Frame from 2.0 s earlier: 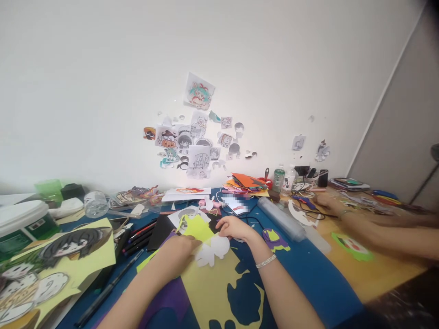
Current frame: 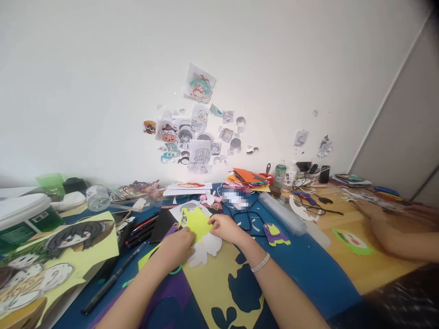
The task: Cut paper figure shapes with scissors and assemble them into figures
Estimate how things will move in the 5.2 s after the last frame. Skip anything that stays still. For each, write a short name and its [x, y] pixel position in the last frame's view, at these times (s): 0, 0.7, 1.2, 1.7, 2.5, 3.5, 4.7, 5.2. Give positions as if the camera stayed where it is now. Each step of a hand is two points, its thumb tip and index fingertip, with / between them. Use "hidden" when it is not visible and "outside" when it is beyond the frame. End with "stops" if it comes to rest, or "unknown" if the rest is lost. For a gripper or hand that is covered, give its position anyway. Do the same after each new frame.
pale yellow paper sheet with cut-out holes: [221, 283] [221, 283] [221, 283] [221, 283] [220, 267] [194, 210] [202, 212] [210, 211]
white paper figure template: [205, 249] [205, 249] [205, 249] [207, 245] [208, 235] [173, 210] [197, 215] [211, 213]
left hand: [190, 247]/[190, 248] [190, 247]/[191, 246] [199, 262]/[194, 246] [200, 262]/[195, 247] unknown
right hand: [214, 232]/[208, 226] [214, 234]/[206, 227] [212, 235]/[206, 226] [212, 248]/[206, 223] [211, 225]/[209, 209] [228, 199]/[227, 198] [204, 216]/[209, 218] [211, 208]/[215, 211]

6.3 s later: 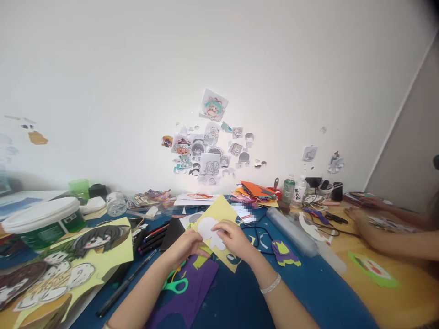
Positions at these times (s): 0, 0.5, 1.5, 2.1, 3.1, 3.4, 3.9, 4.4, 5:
pale yellow paper sheet with cut-out holes: [219, 228] [220, 231] [219, 228] [220, 229] [216, 230] [219, 233] [226, 243] [229, 248] [229, 250]
white paper figure template: [211, 232] [211, 232] [208, 228] [207, 229] [208, 229] [212, 220] [217, 225] stops
left hand: [206, 238]/[213, 228] [206, 234]/[211, 226] [202, 228]/[207, 221] [202, 228]/[203, 227] [204, 225]/[207, 224] [202, 220]/[205, 216] [206, 222]/[213, 218] [211, 228]/[218, 224] [214, 230]/[217, 223]
right hand: [220, 232]/[211, 231] [219, 231]/[210, 231] [234, 216]/[231, 214] [235, 214]/[232, 213] [215, 238]/[217, 234] [222, 224]/[224, 223] [228, 217]/[226, 217] stops

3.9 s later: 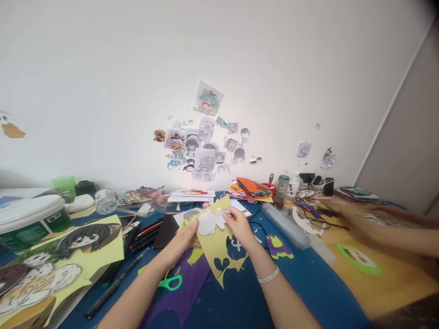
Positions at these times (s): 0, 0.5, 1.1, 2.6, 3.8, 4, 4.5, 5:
pale yellow paper sheet with cut-out holes: [221, 239] [224, 244] [224, 246] [227, 257] [185, 201] [184, 200] [167, 191] [166, 191]
white paper figure template: [211, 221] [213, 222] [213, 223] [211, 230] [167, 209] [167, 208] [152, 205] [154, 205]
green scissors: [167, 281] [167, 281] [167, 281] [167, 281] [157, 283] [160, 284] [177, 259] [203, 232]
lime paper offcut with curved strip: hidden hidden hidden hidden [174, 253] [174, 253] [163, 265] [192, 247]
left hand: [200, 219]/[208, 215] [205, 225]/[213, 220] [208, 226]/[211, 219] [206, 235]/[211, 234] [168, 206]/[168, 203] [168, 205]/[167, 202] [155, 202]/[150, 194] [154, 203]/[146, 194]
right hand: [223, 214]/[221, 214] [224, 215]/[221, 214] [224, 214]/[222, 213] [226, 220]/[222, 210] [167, 286]/[172, 266] [167, 299]/[175, 273] [192, 264]/[192, 248] [217, 228]/[209, 220]

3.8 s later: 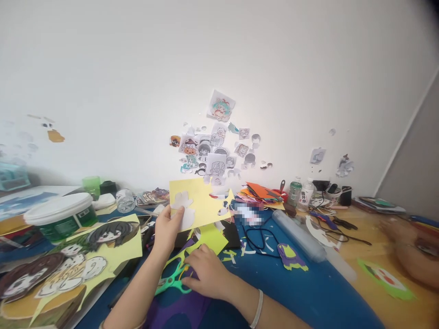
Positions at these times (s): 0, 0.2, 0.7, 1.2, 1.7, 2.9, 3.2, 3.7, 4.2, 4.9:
pale yellow paper sheet with cut-out holes: [199, 203] [198, 202] [183, 193] [182, 193] [193, 198] [192, 202] [192, 202] [198, 200] [204, 200] [206, 202]
white paper figure template: [182, 210] [183, 209] [170, 205] [171, 205] [185, 211] [195, 221] [194, 219] [197, 220] stops
green scissors: [173, 281] [175, 282] [191, 259] [216, 235] [215, 241] hidden [220, 236] stops
lime paper offcut with curved strip: [189, 253] [189, 253] [178, 263] [205, 248] [207, 261] stops
left hand: [184, 207]/[183, 204] [184, 206]/[182, 203] [173, 203]/[168, 195] [172, 203]/[165, 195] [185, 211]/[177, 203] [206, 219]/[200, 207] [205, 218]/[200, 208] [209, 219]/[203, 208] stops
right hand: [181, 285]/[185, 266] [181, 298]/[188, 273] [205, 265]/[204, 250] [229, 232]/[221, 223] [211, 250]/[211, 240] unknown

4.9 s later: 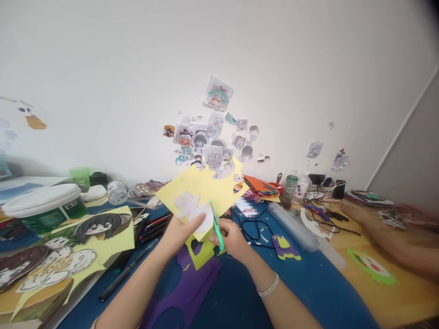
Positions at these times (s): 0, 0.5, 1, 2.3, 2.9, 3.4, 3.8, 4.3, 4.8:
pale yellow paper sheet with cut-out holes: [200, 194] [205, 197] [208, 201] [210, 202] [212, 199] [210, 202] [208, 200] [212, 201] [217, 203]
white paper figure template: [194, 211] [195, 212] [195, 215] [196, 217] [200, 215] stops
left hand: [206, 213]/[200, 199] [207, 214]/[203, 202] [203, 215]/[203, 205] [206, 217]/[205, 207] [209, 214]/[210, 208] [214, 215]/[208, 205] [215, 214]/[209, 206] [215, 216]/[210, 205] [210, 220]/[208, 208]
right hand: [207, 238]/[217, 240] [208, 238]/[217, 241] [207, 244]/[216, 244] [207, 243]/[216, 244] [209, 239]/[213, 242] [210, 239]/[208, 216] [211, 237]/[209, 227] [211, 239]/[208, 219] [213, 241]/[213, 215]

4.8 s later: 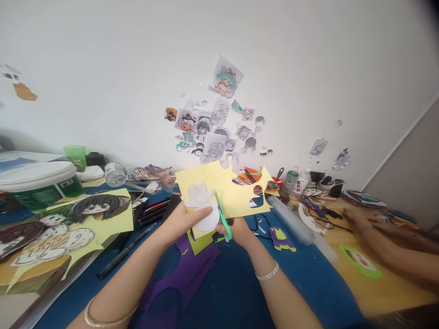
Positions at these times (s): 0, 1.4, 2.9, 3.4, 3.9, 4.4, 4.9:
pale yellow paper sheet with cut-out holes: [219, 192] [219, 198] [221, 201] [221, 200] stops
left hand: [213, 208]/[210, 196] [215, 212]/[212, 215] [215, 214]/[211, 220] [213, 211]/[212, 217] [212, 213]/[210, 219] [213, 211]/[210, 218] [212, 208]/[208, 214]
right hand: [213, 229]/[213, 203] [217, 237]/[225, 236] [216, 238]/[228, 233] [217, 238]/[225, 235] [215, 237]/[223, 236] [212, 235]/[220, 235] [211, 236]/[222, 233]

